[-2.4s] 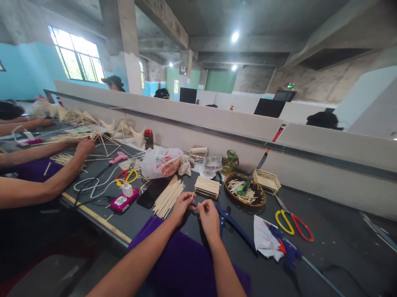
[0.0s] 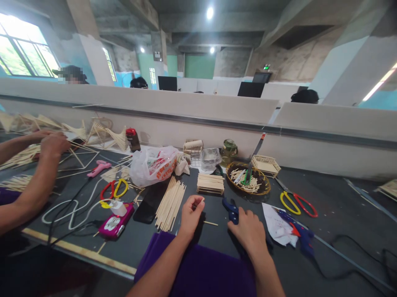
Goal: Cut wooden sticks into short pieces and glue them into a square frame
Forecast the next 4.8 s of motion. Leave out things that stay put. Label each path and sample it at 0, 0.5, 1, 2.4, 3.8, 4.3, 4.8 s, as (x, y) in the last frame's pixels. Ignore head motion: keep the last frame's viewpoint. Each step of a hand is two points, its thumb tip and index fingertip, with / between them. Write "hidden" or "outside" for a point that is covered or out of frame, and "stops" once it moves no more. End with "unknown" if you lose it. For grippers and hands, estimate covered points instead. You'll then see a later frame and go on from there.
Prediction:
blue-handled cutting pliers: (235, 215) (216, 211) (224, 190) (225, 191) (228, 188) (230, 186) (232, 184)
short wooden stick: (202, 200) (200, 204) (210, 185) (206, 187) stops
left hand: (205, 202)/(204, 201) (208, 204)/(209, 206) (215, 186)/(217, 186) (213, 189)/(214, 191) stops
right hand: (234, 220)/(239, 210) (218, 220)/(214, 202) (223, 200)/(222, 183) (220, 207)/(217, 187) stops

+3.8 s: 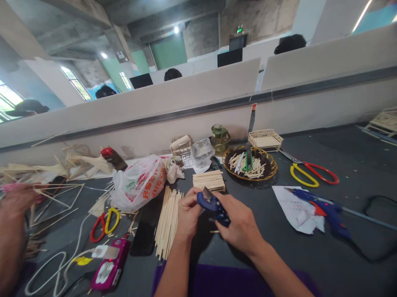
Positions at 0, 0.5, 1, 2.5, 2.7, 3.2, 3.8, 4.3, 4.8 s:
blue-handled cutting pliers: (217, 210) (218, 209) (218, 209) (231, 221) (223, 231) (233, 266) stops
short wooden stick: (198, 200) (198, 200) (198, 201) (191, 194) (186, 195) (184, 197) (222, 210) (221, 213) (220, 216)
left hand: (208, 200)/(210, 199) (208, 201)/(209, 201) (209, 201)/(210, 200) (193, 190)/(198, 198) (184, 189)/(192, 196) (185, 191)/(186, 189) (205, 206)/(204, 204) (184, 217)/(180, 216) (182, 214)/(181, 213)
right hand: (221, 219)/(211, 195) (221, 219)/(211, 195) (221, 218)/(211, 195) (232, 209)/(240, 198) (228, 204)/(231, 198) (217, 224)/(217, 228) (225, 198)/(225, 199) (223, 199)/(225, 203) (223, 201)/(224, 203)

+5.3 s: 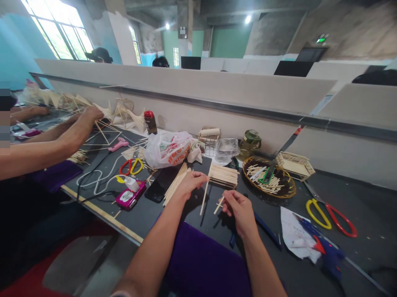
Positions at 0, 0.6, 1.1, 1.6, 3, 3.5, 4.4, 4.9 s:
short wooden stick: (219, 205) (215, 209) (217, 219) (219, 221) (214, 207) (215, 208) (217, 203) (216, 197)
long wooden stick: (205, 191) (212, 191) (210, 191) (209, 186) (214, 189) (218, 187) (217, 184) (216, 178)
left hand: (209, 178)/(206, 182) (216, 180)/(213, 183) (215, 178)/(211, 182) (213, 175)/(209, 179) (217, 178)/(215, 182) (220, 183)/(219, 187) stops
right hand: (225, 191)/(223, 198) (216, 195)/(215, 199) (209, 205)/(209, 209) (209, 205)/(208, 209) (214, 196)/(211, 197) stops

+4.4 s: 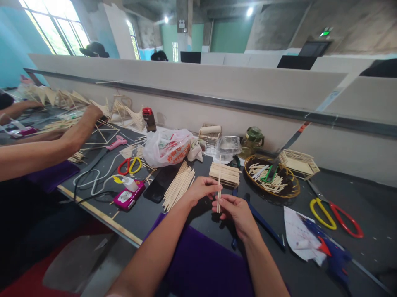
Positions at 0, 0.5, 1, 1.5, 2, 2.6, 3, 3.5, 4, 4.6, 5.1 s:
blue-handled cutting pliers: (254, 213) (254, 213) (254, 213) (254, 213) (254, 213) (254, 213) (254, 213) (254, 213) (244, 205) (243, 211) (248, 205)
short wooden stick: (219, 204) (218, 198) (218, 196) (218, 194) (218, 194) (219, 191) (217, 192) (215, 191) (196, 199) stops
long wooden stick: (219, 184) (218, 178) (219, 176) (216, 179) (217, 179) (216, 178) (208, 176) (197, 176) (198, 170) (203, 172) (204, 171)
left hand: (223, 188)/(222, 190) (222, 186)/(220, 188) (222, 187)/(221, 188) (221, 184)/(219, 186) (221, 185)/(220, 185) (219, 181)/(220, 181) (207, 169)/(208, 167) (198, 165)/(197, 162) (202, 169)/(205, 167) (206, 172)/(210, 168) (207, 171)/(210, 170)
right hand: (218, 199)/(215, 198) (216, 199)/(214, 198) (217, 197)/(214, 196) (219, 197)/(213, 195) (219, 197)/(214, 196) (218, 198)/(217, 200) (218, 202)/(216, 205) (218, 200)/(215, 204) (223, 201)/(229, 192) (244, 216)/(248, 209) (236, 209)/(236, 198)

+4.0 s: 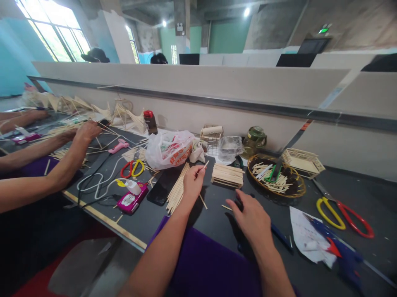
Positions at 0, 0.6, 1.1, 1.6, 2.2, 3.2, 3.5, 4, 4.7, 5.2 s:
blue-handled cutting pliers: (249, 206) (249, 212) (257, 204) (278, 184) (279, 180) (280, 171) (280, 174) (276, 177) (290, 175) (301, 168)
long wooden stick: (202, 171) (206, 173) (207, 172) (221, 163) (236, 168) (249, 165) (250, 168) (248, 170) (257, 168) (259, 169)
left hand: (205, 170)/(208, 168) (210, 173)/(213, 168) (211, 172)/(213, 171) (229, 163)/(231, 164) (251, 166)/(254, 166) (265, 170)/(268, 175) (265, 173)/(267, 178) (264, 175)/(267, 180) (265, 171)/(266, 173) (274, 182)/(271, 177)
right hand: (228, 202)/(233, 193) (249, 217)/(254, 210) (241, 211)/(241, 199) (263, 188)/(263, 187) (263, 193)/(261, 190) (258, 190)/(259, 184) (256, 191)/(257, 188) (256, 191)/(253, 193) (262, 190)/(260, 187) (264, 187)/(267, 175)

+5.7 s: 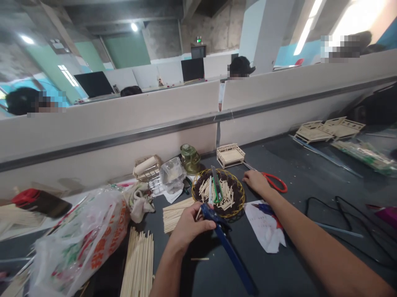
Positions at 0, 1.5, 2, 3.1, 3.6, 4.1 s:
left hand: (217, 225)/(214, 210) (204, 211)/(204, 211) (207, 212)/(210, 215) (212, 212)/(214, 216) (210, 209)/(212, 213) (211, 208)/(212, 210)
right hand: (244, 179)/(245, 181) (225, 236)/(219, 214) (225, 234)/(219, 214) (223, 238)/(218, 218) (221, 232)/(217, 225) (219, 229)/(219, 228)

